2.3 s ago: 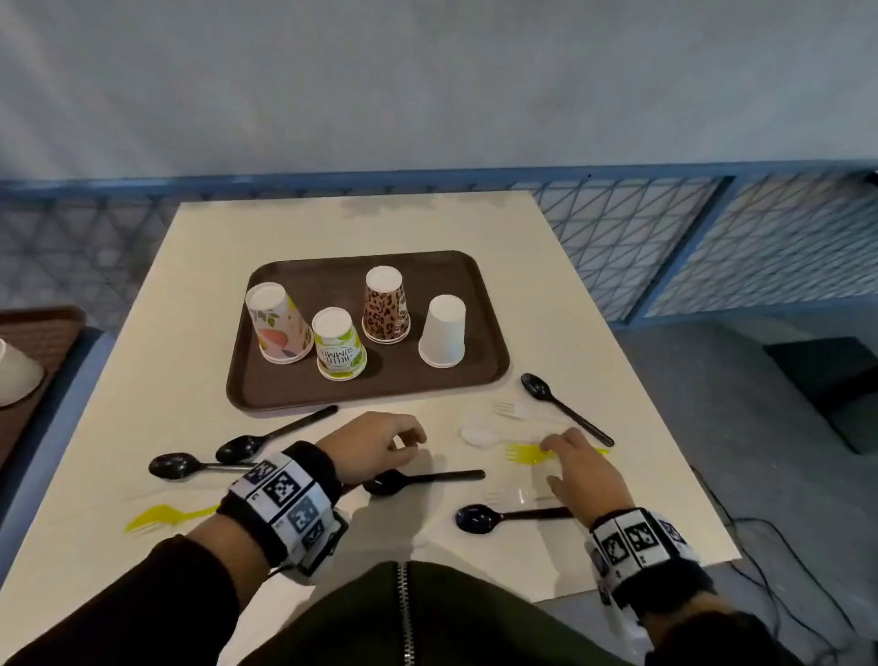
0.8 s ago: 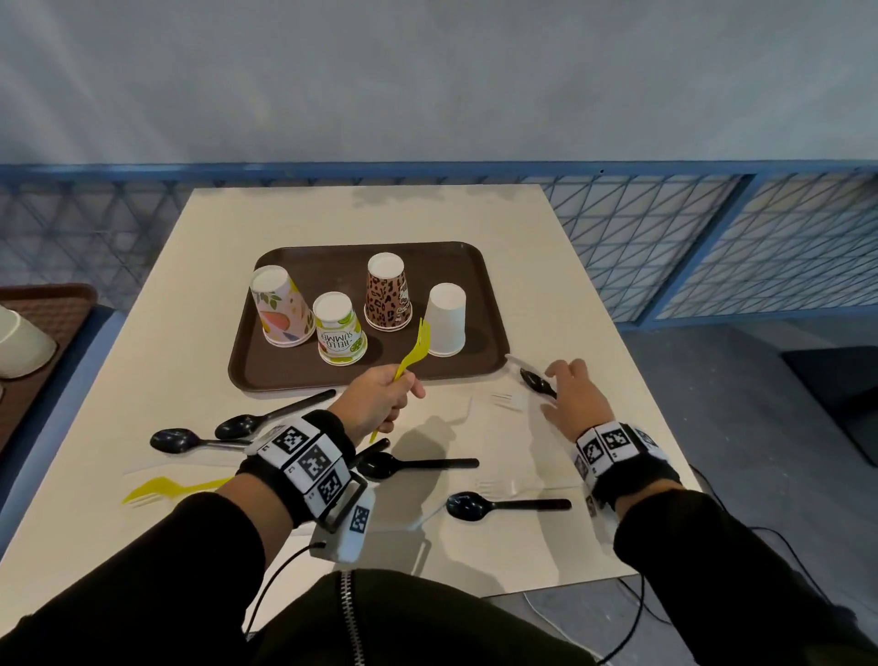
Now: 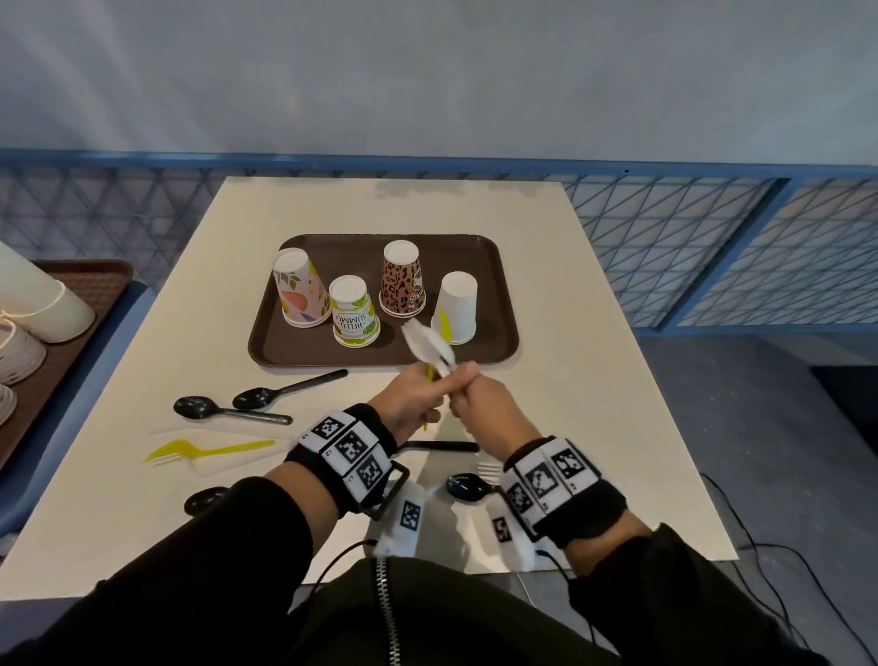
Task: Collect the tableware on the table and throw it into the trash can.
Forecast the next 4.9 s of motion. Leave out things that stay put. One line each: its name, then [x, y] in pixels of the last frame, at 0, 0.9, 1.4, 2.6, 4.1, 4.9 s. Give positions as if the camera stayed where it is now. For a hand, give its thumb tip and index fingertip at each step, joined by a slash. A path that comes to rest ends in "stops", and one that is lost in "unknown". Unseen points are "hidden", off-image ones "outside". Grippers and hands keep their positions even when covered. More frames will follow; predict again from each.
yellow plastic fork: [442, 336] [406, 325] [327, 344] [165, 359] [261, 325] [115, 355]
white plastic spoon: [431, 349] [394, 345] [314, 364] [159, 381] [281, 341] [138, 357]
black plastic spoon: [477, 488] [491, 490] [454, 418] [319, 422] [282, 347] [166, 385]
black plastic spoon: [432, 446] [432, 446] [432, 446] [326, 440] [300, 353] [182, 387]
white plastic straw: [412, 501] [412, 501] [412, 501] [412, 501] hidden [352, 503]
left hand: [474, 363]/[462, 389] [413, 347]/[411, 372] [336, 362]/[334, 389] [183, 383]/[169, 417] [327, 336]/[339, 348] [207, 362]/[191, 373]
right hand: [452, 384]/[449, 396] [496, 504]/[498, 466] [461, 435]/[465, 431] [345, 440]/[349, 430] [311, 381]/[325, 355] [367, 497]/[366, 492]

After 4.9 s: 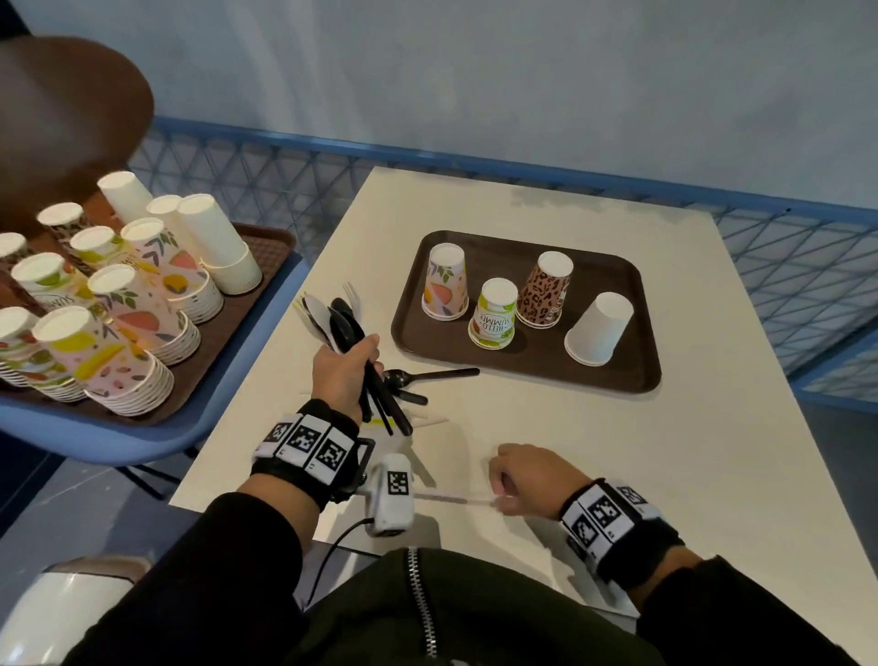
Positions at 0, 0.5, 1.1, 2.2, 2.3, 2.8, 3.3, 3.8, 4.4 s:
yellow plastic fork: [310, 318] [230, 321] [222, 316] [222, 325] [220, 326] [231, 324] [237, 329] [234, 337] hidden
white plastic spoon: [321, 323] [248, 331] [237, 328] [239, 340] [237, 341] [248, 338] [252, 341] [251, 352] [44, 398]
black plastic spoon: [359, 354] [281, 367] [260, 363] [267, 376] [266, 377] [275, 372] [276, 375] [275, 385] [105, 443]
black plastic spoon: [351, 357] [258, 370] [220, 362] [244, 376] [243, 376] [256, 369] [259, 371] [259, 383] [77, 445]
black plastic spoon: [425, 376] [425, 376] [425, 376] [425, 376] [425, 376] [425, 376] [394, 344] [355, 375] [247, 361]
black plastic spoon: [403, 394] [403, 394] [403, 394] [403, 394] [403, 394] [403, 394] [403, 394] [348, 375] [251, 360]
yellow plastic fork: [380, 420] [380, 420] [344, 405] [346, 395] [347, 395] [374, 350] [403, 339] [360, 375] [252, 353]
white plastic straw: [460, 499] [366, 443] [355, 399] [360, 419] [360, 419] [373, 391] [394, 373] [362, 393] [254, 364]
left hand: [375, 338]/[364, 345] [304, 354]/[279, 360] [286, 355]/[263, 357] [292, 370]/[271, 375] [289, 370]/[268, 375] [298, 367]/[275, 372] [300, 374]/[280, 376] [298, 382]/[279, 385] [153, 412]/[133, 439]
right hand: [497, 500]/[497, 495] [383, 440]/[371, 429] [360, 417]/[361, 399] [373, 409]/[358, 390] [372, 410]/[363, 396] [394, 374]/[392, 357] [410, 365]/[420, 354] [371, 396]/[376, 380] [272, 389]/[248, 388]

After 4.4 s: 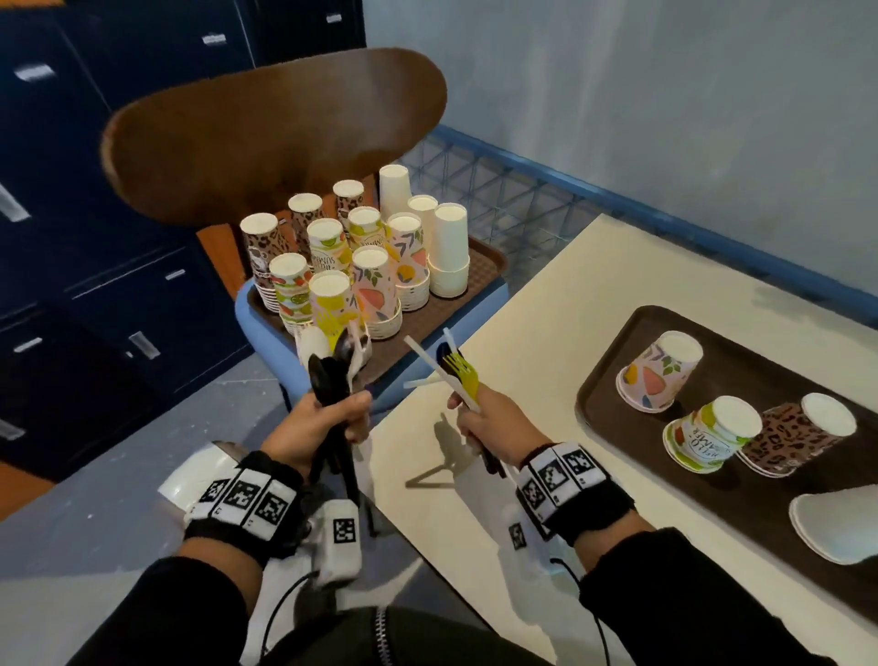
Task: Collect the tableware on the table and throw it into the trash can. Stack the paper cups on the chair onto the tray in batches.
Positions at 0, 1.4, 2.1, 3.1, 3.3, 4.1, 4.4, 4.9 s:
white plastic spoon: [313, 350] [204, 501] hidden hidden hidden hidden hidden hidden
black plastic spoon: [335, 405] [217, 506] hidden hidden hidden hidden hidden hidden
black plastic spoon: [329, 408] [215, 509] hidden hidden hidden hidden hidden hidden
yellow plastic fork: [466, 376] [243, 483] hidden hidden hidden hidden hidden hidden
white plastic straw: [442, 372] [226, 484] [236, 480] hidden hidden hidden hidden hidden
left hand: [374, 394]/[354, 411] [230, 500]/[229, 506] [223, 494]/[231, 500] [218, 492]/[217, 499] [215, 488]/[219, 491] [147, 341]/[163, 322] [244, 285]/[235, 250] [317, 292]/[298, 265]
right hand: [464, 413]/[449, 406] [233, 491]/[241, 497] [236, 501]/[237, 503] [227, 474]/[240, 482] [234, 480]/[239, 486] [168, 313]/[144, 295] [286, 262]/[292, 228] [310, 339]/[346, 288]

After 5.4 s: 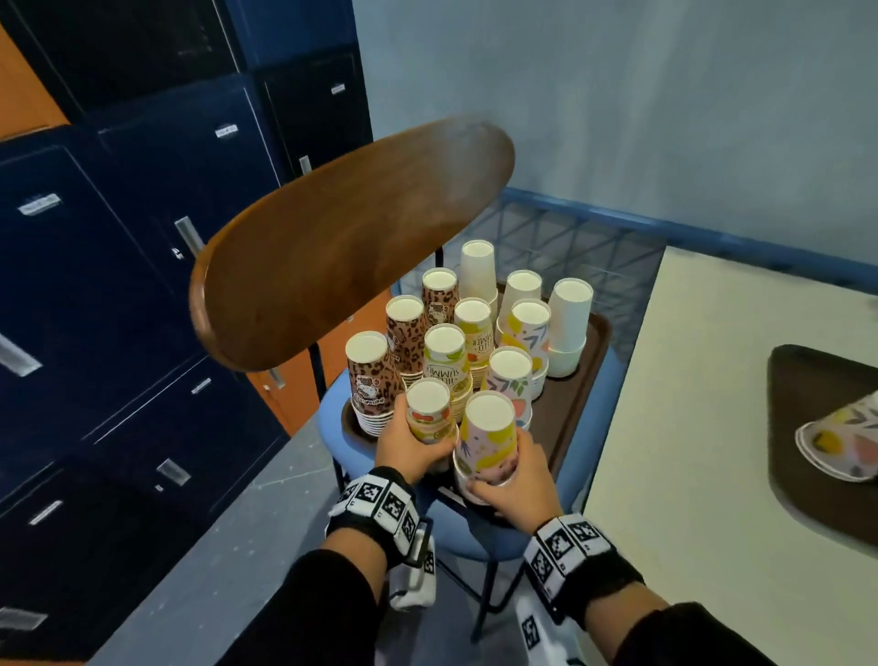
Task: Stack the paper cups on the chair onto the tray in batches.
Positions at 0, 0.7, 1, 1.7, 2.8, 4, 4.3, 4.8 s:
green fruit-print cup stack: [431, 419] [592, 432] [774, 478] outside outside outside outside hidden
pink pineapple-print cup stack: [487, 444] [732, 487] outside outside hidden [872, 435] stops
left hand: [467, 442]/[431, 394] [646, 495]/[603, 406] [849, 548]/[784, 444] outside unknown
right hand: [462, 485]/[496, 424] [672, 531]/[725, 472] outside outside unknown

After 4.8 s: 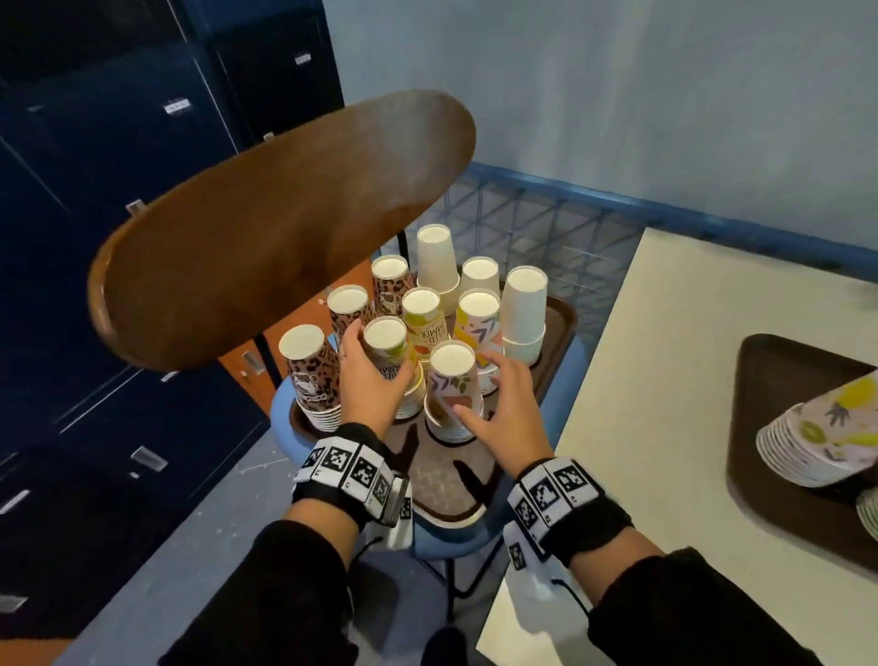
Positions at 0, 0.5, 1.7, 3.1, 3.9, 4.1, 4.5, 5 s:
green Hello Summer cup stack: [391, 361] [392, 365] outside outside stops
pink peach-print cup stack: [453, 390] [456, 399] outside hidden hidden hidden [847, 409] [847, 409]
left hand: [412, 359]/[362, 320] [430, 397]/[395, 355] outside/[859, 476] unknown
right hand: [450, 408]/[475, 355] [432, 434]/[470, 393] outside unknown

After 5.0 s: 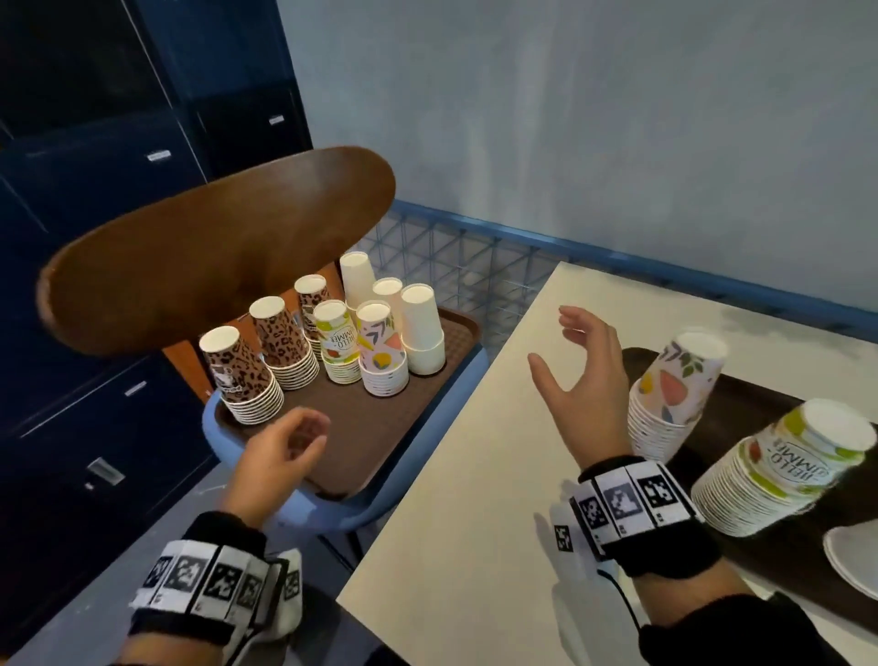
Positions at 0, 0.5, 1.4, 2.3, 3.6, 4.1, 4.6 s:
green Hello Summer cup stack: [338, 341] [338, 336] [349, 357] [651, 374] [830, 427] stops
pink lemon-print cup stack: [380, 347] [378, 346] [405, 365] [775, 517] hidden hidden [713, 361]
left hand: [324, 442]/[331, 434] [348, 314]/[325, 284] [356, 375]/[346, 343] [713, 447]/[668, 364] unknown
right hand: [533, 353]/[561, 309] [366, 343]/[395, 298] [360, 381]/[394, 348] [728, 571]/[795, 511] unknown

